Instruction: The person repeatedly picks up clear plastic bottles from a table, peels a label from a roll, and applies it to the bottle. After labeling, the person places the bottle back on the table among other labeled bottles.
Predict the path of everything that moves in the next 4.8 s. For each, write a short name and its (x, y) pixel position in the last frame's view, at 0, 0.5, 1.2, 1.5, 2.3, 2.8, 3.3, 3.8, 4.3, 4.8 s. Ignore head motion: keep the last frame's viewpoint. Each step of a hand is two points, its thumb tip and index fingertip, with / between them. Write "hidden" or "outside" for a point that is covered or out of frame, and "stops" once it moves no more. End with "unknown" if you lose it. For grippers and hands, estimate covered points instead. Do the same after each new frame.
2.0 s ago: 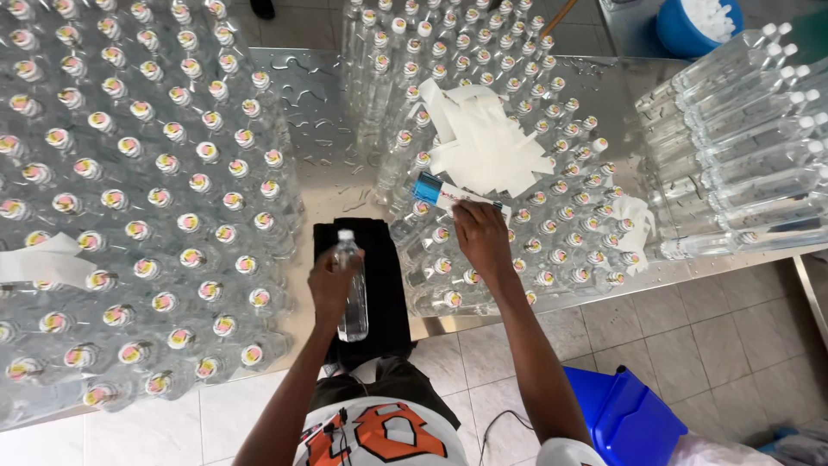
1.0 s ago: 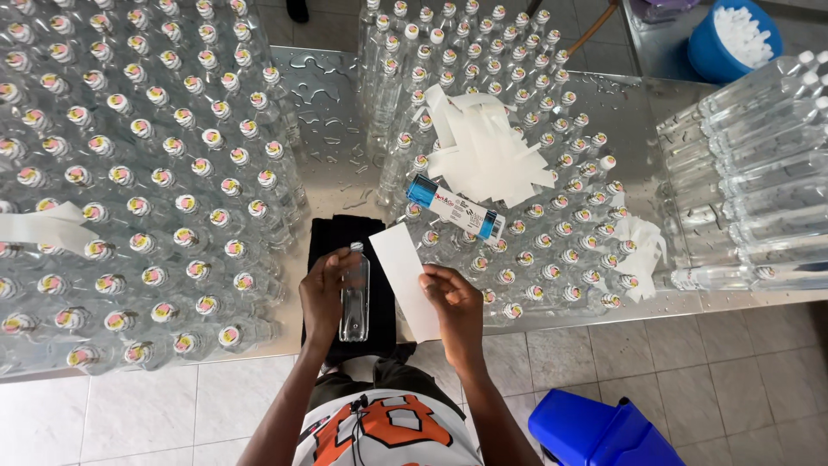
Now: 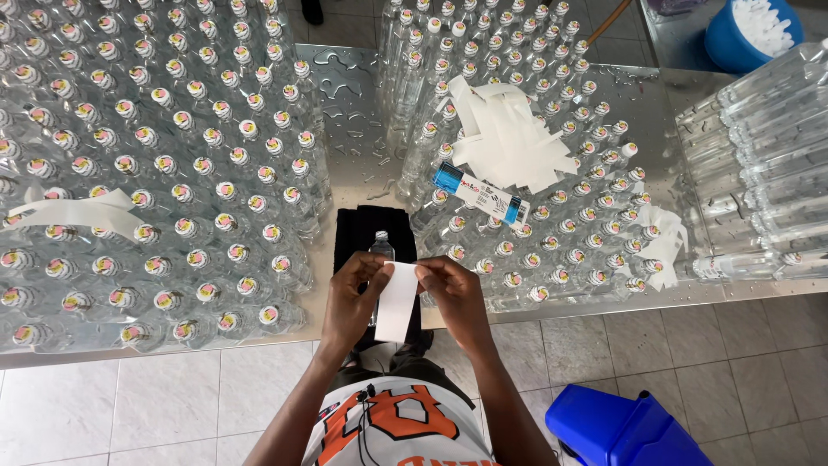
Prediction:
blue and white label: (396, 300) (389, 288) (404, 290) (423, 276) (408, 290) (401, 280) (400, 272) (411, 291) (413, 291) (392, 282)
left hand: (389, 266)/(390, 260) (403, 293)/(406, 276) (415, 289)/(419, 279) (417, 288)/(421, 280) (399, 280)/(407, 289) (395, 278)/(401, 279) (399, 282)/(403, 290) (389, 269)/(384, 248) (391, 277)/(398, 275) (403, 283)/(408, 284)
right hand: (419, 271)/(412, 264) (412, 286)/(409, 284) (422, 289)/(421, 285) (429, 288)/(423, 280) (422, 285)/(420, 283) (411, 287)/(411, 282) (430, 280)/(428, 283) (428, 281)/(426, 275) (438, 272)/(433, 261) (409, 295)/(403, 280)

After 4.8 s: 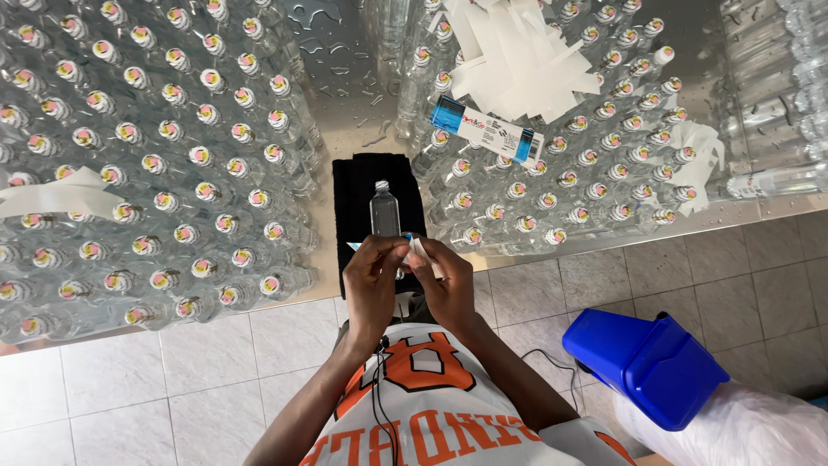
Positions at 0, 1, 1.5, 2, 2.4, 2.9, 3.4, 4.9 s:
blue and white label: (392, 245) (420, 246) (374, 229) (410, 209) (410, 275) (412, 272) (387, 277) (335, 289)
white backing paper strip: (419, 251) (484, 233) (583, 115) (520, 65) (520, 65) hidden hidden hidden
left hand: (403, 245)/(409, 245) (380, 248)/(387, 248) (352, 243)/(347, 251) (399, 266)/(410, 271) (418, 330)/(424, 329) (339, 312)/(330, 280) (368, 275)/(371, 281) (309, 304)/(308, 303)
right hand: (412, 256)/(404, 241) (526, 217)/(507, 226) (662, 79)/(643, 97) (498, 252)/(511, 264) (418, 245)/(414, 257) (430, 271)/(434, 265) (412, 274)/(413, 267) (386, 281)/(410, 261)

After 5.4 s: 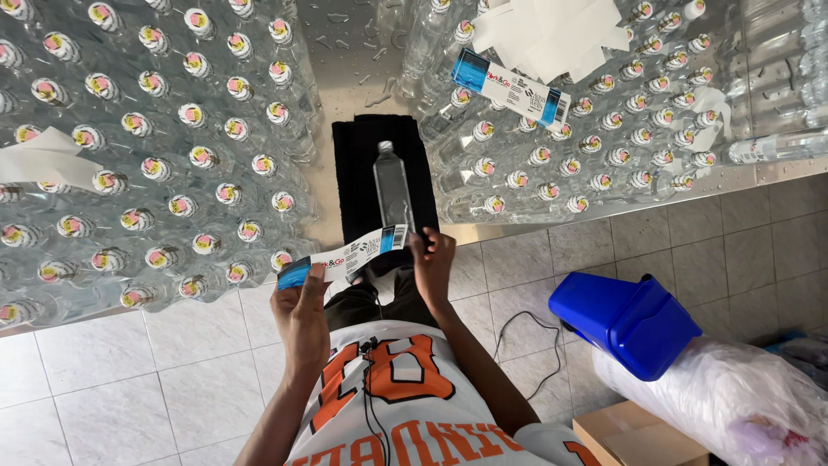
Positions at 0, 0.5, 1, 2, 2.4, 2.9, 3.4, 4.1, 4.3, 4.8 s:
clear plastic bottle: (393, 194) (414, 193) (389, 192) (391, 188) (391, 188) (391, 188) (391, 188) (391, 188) (391, 188) (386, 200)
blue and white label: (343, 258) (347, 255) (346, 248) (394, 230) (398, 225) (395, 225) (395, 226) (395, 226) (391, 216) (388, 223)
left hand: (319, 275)/(318, 273) (322, 267)/(321, 262) (325, 259)/(327, 256) (372, 232)/(379, 231) (374, 230)/(375, 228) (374, 225)/(373, 230) (374, 228)/(374, 230) (380, 228)/(377, 230) (375, 216)/(372, 222) (373, 221)/(370, 226)
right hand: (413, 238)/(425, 230) (414, 236)/(439, 214) (407, 234)/(412, 215) (426, 230)/(425, 232) (425, 220)/(428, 222) (423, 222)/(424, 221) (423, 222)/(425, 222) (417, 224)/(419, 231) (416, 213)/(417, 226) (419, 221)/(420, 210)

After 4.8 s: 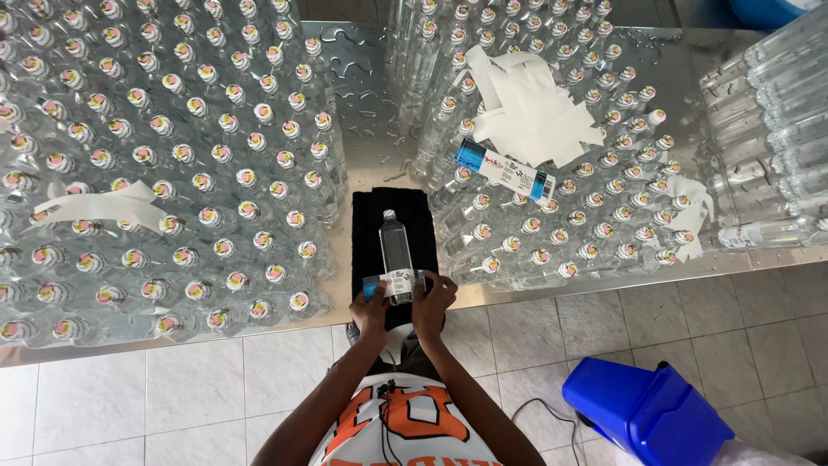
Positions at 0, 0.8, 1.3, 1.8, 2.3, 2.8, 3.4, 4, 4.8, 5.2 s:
clear plastic bottle: (396, 255) (396, 251) (395, 241) (412, 227) (425, 241) (394, 277) (337, 223) stops
blue and white label: (397, 282) (394, 276) (393, 271) (402, 254) (413, 261) (384, 284) hidden hidden hidden hidden
left hand: (383, 279)/(380, 285) (387, 274)/(383, 281) (386, 269)/(379, 272) (409, 297)/(389, 262) (414, 280)/(395, 242) (401, 292)/(381, 266) (374, 302)/(354, 279) (418, 288)/(434, 244) (419, 79)/(391, 33) (421, 80)/(392, 52)
right hand: (425, 281)/(426, 270) (388, 266)/(416, 257) (388, 262)/(414, 249) (396, 257)/(411, 234) (401, 273)/(415, 236) (384, 297)/(405, 257) (328, 237)/(337, 205) (450, 224)/(423, 193) (565, 200)/(555, 154) (534, 97)/(527, 80)

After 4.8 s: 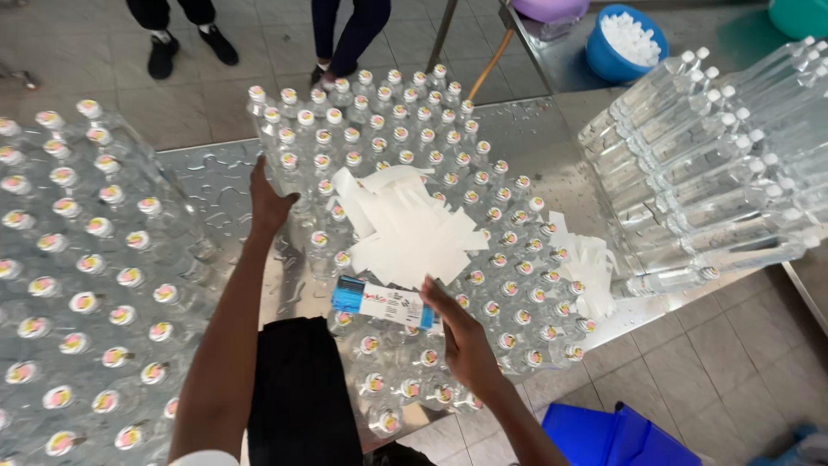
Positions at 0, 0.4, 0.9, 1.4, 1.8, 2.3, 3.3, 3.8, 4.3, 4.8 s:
clear plastic bottle: (277, 179) (286, 190) (260, 324) (292, 406) (300, 406) (292, 419) stops
blue and white label: (383, 304) (383, 304) (383, 304) (383, 304) (383, 304) (388, 297) (329, 416) outside (299, 460) (296, 452)
left hand: (300, 192)/(260, 154) (301, 194)/(263, 173) (265, 315)/(235, 317) (311, 383)/(284, 379) (328, 379)/(277, 362) (285, 274)/(268, 254) (287, 426)/(290, 387) (270, 456)/outside (279, 440)/(276, 464) (274, 436)/(280, 452)
right hand: (451, 327)/(423, 291) (403, 218)/(392, 202) (426, 240)/(418, 228) (390, 252)/(377, 243) (381, 313)/(367, 282) (385, 310)/(377, 301) (336, 409)/(335, 392) outside/(296, 447) (306, 458)/(307, 430) (304, 452)/(306, 425)

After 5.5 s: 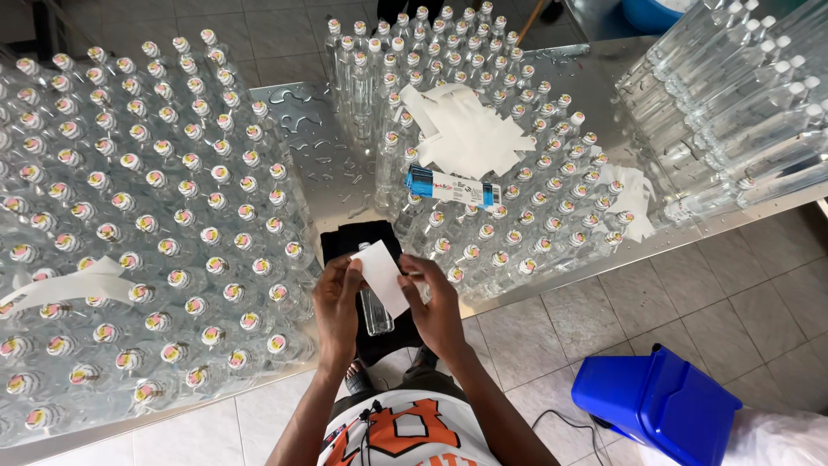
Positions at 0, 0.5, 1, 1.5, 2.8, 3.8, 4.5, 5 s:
blue and white label: (383, 278) (384, 291) (390, 285) (384, 290) (397, 269) (437, 268) (431, 256) (450, 253)
left hand: (355, 261)/(362, 257) (376, 267)/(363, 248) (399, 288)/(400, 268) (397, 284)/(398, 275) (372, 274)/(374, 273) (400, 311)/(411, 294) (408, 251)/(412, 247) (446, 256)/(449, 252)
right hand: (400, 277)/(403, 254) (406, 267)/(400, 265) (408, 271)/(403, 271) (405, 273)/(399, 276) (428, 270)/(424, 268) (460, 243)/(455, 241) (458, 276)/(449, 251) (454, 262)/(453, 247)

